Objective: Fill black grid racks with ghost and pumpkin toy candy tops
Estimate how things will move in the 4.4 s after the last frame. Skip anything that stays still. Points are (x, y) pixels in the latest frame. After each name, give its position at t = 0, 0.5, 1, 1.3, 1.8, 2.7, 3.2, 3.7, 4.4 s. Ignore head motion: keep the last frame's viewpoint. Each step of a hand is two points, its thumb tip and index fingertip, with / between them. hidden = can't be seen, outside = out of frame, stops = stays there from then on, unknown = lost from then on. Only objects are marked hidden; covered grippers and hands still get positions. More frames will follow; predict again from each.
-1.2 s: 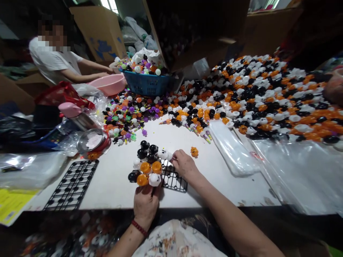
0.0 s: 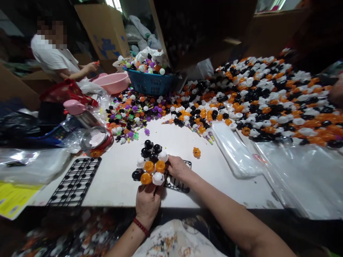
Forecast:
black grid rack with toys: (167, 175) (168, 174) (167, 172) (168, 173) (168, 172) (167, 173) (167, 174) (166, 172) (165, 168)
black-hatted ghost candy toy: hidden hidden hidden (184, 130) (185, 136) (184, 143) (169, 146) (168, 149) (164, 147)
right hand: (166, 165)/(163, 164) (169, 158)/(167, 154) (196, 130)/(194, 130) (190, 139)/(187, 140) (177, 148)/(178, 146) (173, 152)/(173, 151) (168, 157)/(167, 155) (170, 160)/(166, 159) (208, 139)/(207, 137)

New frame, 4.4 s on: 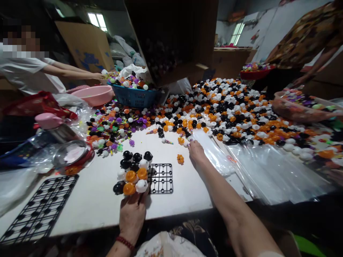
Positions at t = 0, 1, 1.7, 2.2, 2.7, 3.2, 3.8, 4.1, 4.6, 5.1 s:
orange-topped candy toy: hidden (155, 179) (157, 182) (152, 189) (150, 185) stops
black-topped toy with candy tube: hidden hidden hidden hidden hidden (165, 158) (155, 175) (153, 173) (150, 171) (150, 171)
black toy hat piece: (165, 141) (165, 141) (165, 141) (165, 141) (165, 141) (165, 141) (165, 141) (165, 141) (165, 144) (165, 148)
left hand: (144, 196)/(147, 187) (145, 195)/(145, 189) (146, 196)/(145, 192) (145, 196)/(146, 194) (143, 195)/(144, 190) (142, 198)/(141, 193) (133, 204)/(135, 188) (148, 195)/(151, 173) (149, 187)/(154, 174) (149, 188)/(154, 177)
right hand: (189, 147)/(188, 145) (165, 183)/(164, 183) (156, 191)/(156, 190) (157, 195)/(153, 195) (190, 145)/(191, 143) (178, 163)/(176, 164) (157, 172)/(157, 174) (148, 170)/(149, 178) (162, 146)/(162, 147) (166, 151)/(164, 152)

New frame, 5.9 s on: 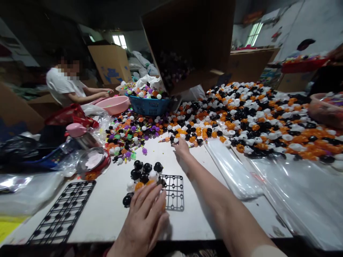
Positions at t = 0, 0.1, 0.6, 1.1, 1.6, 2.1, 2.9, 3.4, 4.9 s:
black toy hat piece: (182, 171) (182, 174) (185, 187) (196, 219) (198, 233) (199, 239) (200, 227) hidden hidden
white ghost toy with purple stem: (176, 141) (173, 142) (194, 193) (207, 220) (204, 229) (204, 236) (203, 224) (200, 234) (208, 230)
left hand: (159, 210)/(167, 193) (169, 234)/(179, 214) (185, 200)/(179, 185) (194, 215)/(191, 202) (194, 222)/(196, 217) (195, 217)/(193, 230) (195, 211)/(195, 217) (196, 214)/(193, 229) unknown
right hand: (175, 144)/(175, 141) (173, 145)/(173, 141) (186, 192)/(189, 183) (201, 230)/(200, 207) (210, 239)/(202, 221) (209, 242)/(202, 238) (207, 230)/(204, 224) (201, 236)/(206, 254) (213, 247)/(209, 246)

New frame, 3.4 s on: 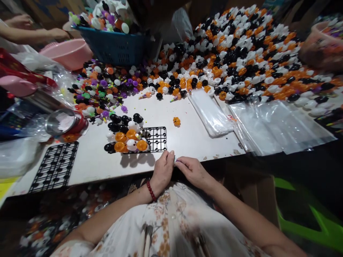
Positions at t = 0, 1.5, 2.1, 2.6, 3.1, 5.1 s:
white ghost toy with purple stem: (175, 162) (182, 159) hidden hidden (198, 170) hidden
right hand: (176, 162)/(179, 172) (185, 168)/(182, 168) unknown

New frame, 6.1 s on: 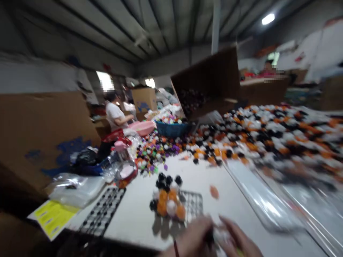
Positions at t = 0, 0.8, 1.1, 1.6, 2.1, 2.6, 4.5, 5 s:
black toy hat piece: hidden (209, 219) (210, 218) (212, 214) (211, 209) (195, 194) hidden (181, 201)
white ghost toy with purple stem: hidden (219, 234) (215, 231) (213, 228) (210, 220) (193, 201) hidden hidden
small orange pumpkin top: (214, 192) (214, 192) (214, 192) (214, 192) (214, 192) (214, 192) (215, 186) (204, 199)
left hand: (207, 205)/(211, 207) (211, 228)/(209, 214) (214, 230)/(211, 219) (216, 227)/(210, 221) (203, 239)/(203, 233) (178, 201)/(185, 189) (192, 219)/(198, 200) (210, 198)/(208, 196)

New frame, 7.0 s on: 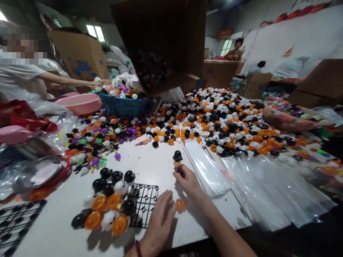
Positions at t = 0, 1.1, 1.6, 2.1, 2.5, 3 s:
black-hatted pumpkin candy toy: (177, 158) (135, 191) (134, 184) (134, 184) (134, 184) hidden
orange pumpkin candy toy: hidden hidden hidden (181, 141) (160, 166) (146, 168)
left hand: (173, 207)/(174, 194) (124, 210)/(134, 189) (126, 211)/(135, 188) (134, 224)/(138, 189) (136, 219)/(140, 192) (130, 223)/(136, 198)
right hand: (174, 173)/(175, 174) (136, 192)/(135, 195) (154, 161)/(153, 162) (178, 143)/(180, 144) (155, 177)/(159, 178) (147, 174)/(148, 178)

